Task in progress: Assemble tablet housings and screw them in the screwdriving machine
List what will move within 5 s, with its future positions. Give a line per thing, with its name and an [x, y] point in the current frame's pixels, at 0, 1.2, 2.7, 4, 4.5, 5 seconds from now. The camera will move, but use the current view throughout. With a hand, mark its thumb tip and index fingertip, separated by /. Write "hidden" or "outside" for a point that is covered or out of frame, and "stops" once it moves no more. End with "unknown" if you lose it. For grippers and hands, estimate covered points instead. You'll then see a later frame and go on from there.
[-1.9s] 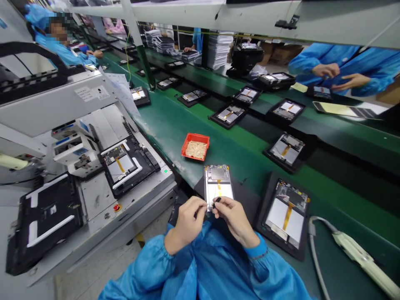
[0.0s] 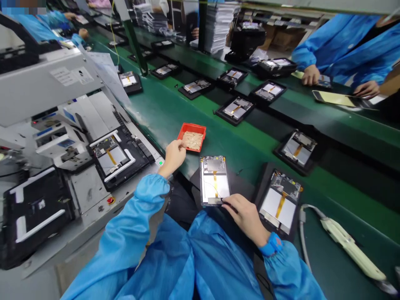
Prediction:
left hand: [181, 149]/[186, 148] [209, 212]/[215, 206] stops
right hand: [225, 205]/[221, 202] [228, 214]/[217, 204] [224, 200]/[221, 202] [219, 198]/[221, 201] stops

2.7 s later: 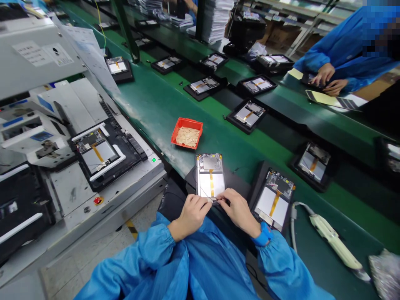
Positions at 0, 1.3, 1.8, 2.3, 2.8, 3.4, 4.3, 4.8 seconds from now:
open tablet housing with orange ribbon: [211, 177] [210, 176] [210, 176] [210, 176] [210, 177] [211, 179] [33, 207] [42, 177]
small black part with thin wire: [215, 199] hidden hidden hidden hidden [216, 200] [65, 216] [67, 189]
left hand: [207, 208]/[212, 204] [207, 208]/[212, 204] [207, 209]/[211, 204] [207, 209]/[211, 204] [207, 209]/[212, 204] [203, 201]/[200, 198] [32, 233]/[46, 226] [36, 202]/[49, 197]
right hand: [220, 199]/[218, 201] [216, 197]/[217, 200] [216, 198]/[217, 200] [216, 197]/[218, 200] [212, 195]/[222, 196] [227, 193]/[227, 187] [75, 148]/[72, 138] [76, 140]/[77, 131]

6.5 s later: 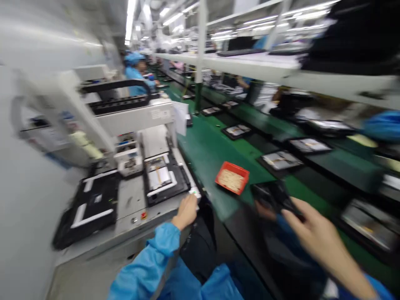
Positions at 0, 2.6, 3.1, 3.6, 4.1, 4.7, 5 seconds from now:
open tablet housing with orange ribbon: [281, 221] [281, 234] [393, 248] outside stops
open tablet housing with orange ribbon: [369, 227] outside outside outside [262, 245] [254, 245] [253, 245]
left hand: [189, 209]/[195, 200] [281, 235]/[264, 219] [399, 248]/[382, 232] [367, 265]/[362, 222] [235, 233]/[236, 222] [237, 262]/[232, 259] [234, 262]/[230, 258]
right hand: [282, 208]/[278, 197] outside outside outside [276, 250]/[274, 241] [277, 214]/[269, 207] [254, 204]/[247, 200]

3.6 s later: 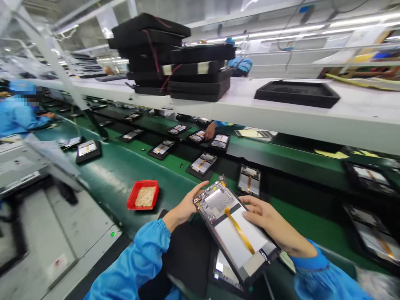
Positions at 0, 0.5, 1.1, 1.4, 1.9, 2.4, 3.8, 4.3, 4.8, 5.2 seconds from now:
open tablet housing with orange ribbon: [234, 229] [166, 241] [165, 245] [166, 244] [152, 248] [154, 243] stops
small black part with thin wire: hidden hidden [166, 202] [165, 202] [155, 232] [151, 265] [164, 274] stops
left hand: [209, 212]/[209, 181] [141, 249]/[144, 235] [151, 276]/[151, 275] [150, 278]/[150, 275] [127, 277]/[134, 277] [146, 265]/[154, 267] [139, 196]/[144, 191] [138, 268]/[137, 276] [132, 291]/outside [138, 299]/[152, 285]
right hand: [241, 212]/[235, 200] [175, 238]/[178, 229] [183, 201]/[180, 198] [170, 202]/[164, 203] [152, 235]/[158, 234] [153, 264]/[151, 264] [171, 268]/[171, 266] [157, 293]/[160, 290] [166, 283]/[161, 281] [164, 286]/[158, 284]

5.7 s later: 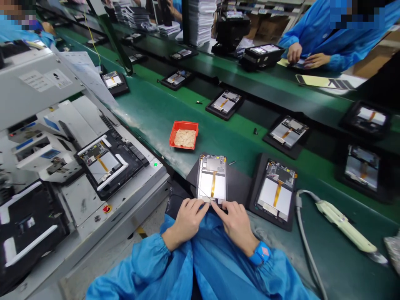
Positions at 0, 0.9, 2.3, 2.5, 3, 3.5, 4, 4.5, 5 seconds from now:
open tablet housing with orange ribbon: [101, 162] [101, 162] [116, 142] [115, 135] [157, 117] [228, 173] [221, 187] [247, 173] [323, 160]
open tablet housing with orange ribbon: [212, 178] [210, 182] [82, 172] [94, 160] [104, 159] stops
open tablet housing with orange ribbon: [288, 132] [288, 132] [288, 132] [288, 132] [288, 132] [288, 132] [288, 132] [364, 155] outside
left hand: [200, 213]/[210, 204] [195, 200]/[196, 204] [71, 194]/[80, 195] [82, 177]/[90, 180] [97, 183]/[102, 172] [157, 177]/[161, 169] [221, 198]/[215, 188] [244, 175]/[232, 163] [308, 161]/[304, 156]
right hand: [223, 213]/[212, 202] [236, 193]/[233, 183] [98, 126]/[101, 125] [111, 122]/[110, 116] [156, 102]/[159, 93] [224, 153]/[221, 140] [287, 149]/[284, 151] [353, 157]/[354, 160] outside/[390, 148]

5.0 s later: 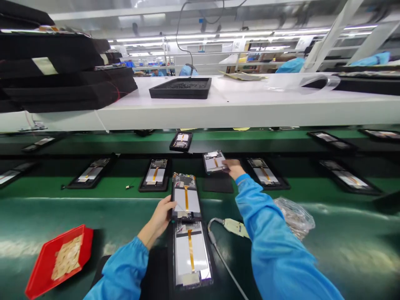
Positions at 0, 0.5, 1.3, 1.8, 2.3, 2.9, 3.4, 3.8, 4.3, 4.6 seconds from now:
open tablet housing with orange ribbon: [186, 197] [211, 187] stops
open tablet housing with orange ribbon: [215, 162] [225, 167] outside outside outside outside outside outside [108, 289] [121, 278]
small black part with thin wire: hidden hidden outside outside outside [120, 290] outside outside outside outside
left hand: [178, 204]/[180, 198] [201, 182]/[194, 165] outside outside outside [39, 273]/[46, 270] outside outside outside outside
right hand: [222, 157]/[222, 159] [235, 167]/[234, 163] outside outside outside outside/[125, 296] outside outside outside [150, 294]/[143, 285]

